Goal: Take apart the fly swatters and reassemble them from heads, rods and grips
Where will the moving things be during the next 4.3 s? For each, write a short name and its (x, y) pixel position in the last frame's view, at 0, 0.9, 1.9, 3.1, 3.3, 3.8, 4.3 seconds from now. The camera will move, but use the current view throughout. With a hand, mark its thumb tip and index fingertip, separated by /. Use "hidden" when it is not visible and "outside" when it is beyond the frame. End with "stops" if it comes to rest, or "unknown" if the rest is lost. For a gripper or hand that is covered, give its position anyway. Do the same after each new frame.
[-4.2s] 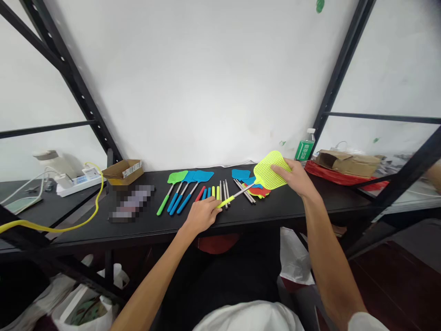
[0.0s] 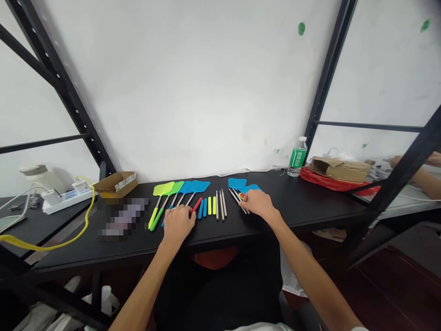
red grip: (196, 205) (197, 200) (221, 205) (217, 205) (217, 204) (220, 202) (222, 202)
metal rod: (236, 198) (229, 199) (255, 179) (247, 186) stops
left hand: (193, 211)/(191, 212) (191, 203)/(190, 205) (211, 209)/(211, 207) (207, 201)/(208, 215) (206, 201)/(208, 215) (209, 203)/(211, 218) (213, 206)/(214, 218)
right hand: (244, 203)/(248, 206) (235, 208)/(241, 214) (248, 178)/(246, 183) (245, 177)/(241, 189) (247, 176)/(241, 186) (247, 176)/(242, 185) (240, 181)/(234, 191)

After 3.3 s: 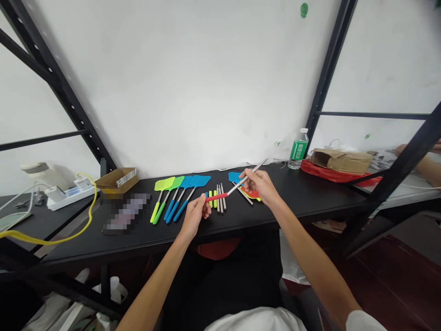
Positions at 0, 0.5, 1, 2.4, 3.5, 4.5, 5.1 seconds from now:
metal rod: (247, 177) (249, 174) (246, 176) (242, 178) (224, 189) stops
red swatter head: (253, 195) (253, 195) hidden hidden (254, 193) (265, 175) (262, 170)
left hand: (206, 195)/(208, 208) (209, 196)/(211, 212) (213, 199)/(214, 211) (215, 201)/(216, 213) stops
right hand: (246, 169)/(241, 179) (246, 169)/(241, 178) (239, 174)/(234, 184) (242, 172)/(236, 181) (259, 191)/(265, 181) (275, 176)/(272, 164) (270, 165)/(272, 165)

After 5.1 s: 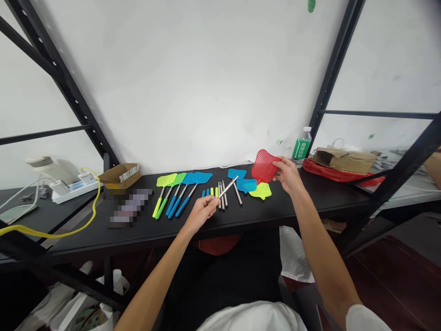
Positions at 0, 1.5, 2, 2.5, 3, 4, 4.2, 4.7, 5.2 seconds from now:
metal rod: (229, 186) (229, 187) (230, 187) (229, 189) (229, 189) (199, 183) (197, 187) (204, 189) (202, 190)
red swatter head: (265, 167) (252, 164) (252, 164) (251, 166) (250, 168) (211, 165) (204, 176) (218, 176) (209, 177)
left hand: (219, 199)/(218, 207) (220, 199)/(219, 207) (221, 200)/(220, 208) (221, 200)/(219, 208) (221, 200)/(219, 208) (194, 194)/(197, 189) (190, 199)/(194, 195) (194, 201)/(198, 201) (197, 201)/(200, 201)
right hand: (273, 163)/(275, 162) (263, 163)/(265, 158) (262, 164)/(263, 158) (261, 164)/(262, 159) (260, 164)/(262, 162) (252, 172)/(252, 162) (249, 175)/(249, 165) (244, 185)/(242, 179) (239, 195)/(244, 200)

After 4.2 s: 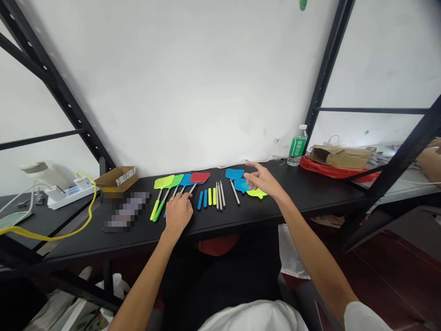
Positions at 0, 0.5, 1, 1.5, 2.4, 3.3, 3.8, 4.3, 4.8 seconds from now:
red swatter head: (200, 177) (214, 177) (205, 178) stops
blue grip: (200, 200) (200, 200) (200, 200) (201, 198) (221, 192) (220, 197) (222, 200) (222, 200) (218, 196)
metal rod: (235, 192) (235, 192) (234, 192) (229, 190) (246, 164) (238, 167) (235, 168) (233, 168) (214, 165)
left hand: (187, 200)/(191, 196) (191, 203)/(195, 202) (194, 202)/(197, 203) (201, 203)/(197, 205) (216, 200)/(216, 193) (219, 207)/(219, 202) (220, 209)/(220, 204) (223, 208)/(223, 206) (221, 205)/(219, 202)
right hand: (245, 174)/(245, 165) (241, 185)/(238, 179) (236, 195)/(241, 200) (234, 196)/(239, 201) (239, 175)/(240, 170) (231, 177)/(231, 175) (229, 180)/(228, 177) (227, 183)/(223, 178) (232, 177)/(228, 173)

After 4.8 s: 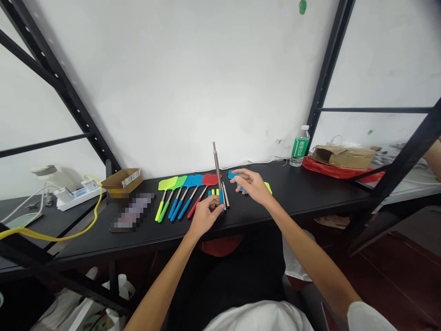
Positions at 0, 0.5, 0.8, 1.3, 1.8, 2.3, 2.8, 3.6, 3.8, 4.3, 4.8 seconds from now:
metal rod: (217, 166) (220, 167) (220, 176) (222, 175) (223, 176) (224, 176) (237, 178) (243, 183) (243, 184) (243, 184) (240, 186)
blue swatter head: (245, 185) (245, 185) (245, 185) (245, 185) (243, 186) (254, 159) (278, 153) (272, 152) (271, 153) (270, 153) (261, 157)
right hand: (236, 178)/(232, 174) (236, 178)/(232, 175) (235, 179)/(231, 176) (238, 180)/(236, 178) (245, 192)/(245, 182) (267, 158)/(265, 161) (262, 160)/(260, 161) (258, 168)/(256, 166) (257, 168)/(256, 167) (257, 169)/(256, 169) (250, 173)/(248, 173)

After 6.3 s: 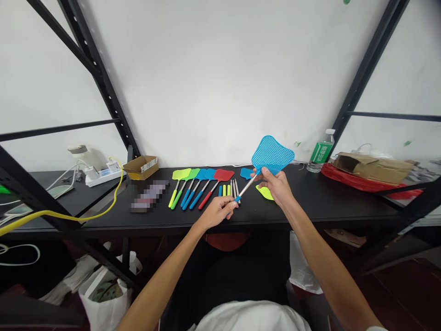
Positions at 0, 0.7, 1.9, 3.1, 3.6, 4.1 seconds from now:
blue grip: (236, 200) (216, 225) hidden (173, 191) stops
metal rod: (247, 186) (235, 192) (188, 171) (180, 179) stops
blue swatter head: (271, 155) (254, 165) (204, 159) (186, 170) stops
blue grip: (220, 190) (220, 190) (220, 190) (220, 190) (222, 191) (234, 187)
metal rod: (237, 188) (237, 188) (237, 188) (240, 188) (245, 189) (251, 177)
left hand: (237, 202)/(238, 211) (238, 201)/(236, 205) (181, 176)/(178, 183) (217, 194)/(216, 191) (218, 197)/(215, 199) (227, 195)/(225, 193)
right hand: (263, 168)/(255, 171) (246, 175)/(241, 180) (263, 170)/(258, 172) (239, 196)/(241, 199) (246, 197)/(249, 201) (250, 178)/(250, 185)

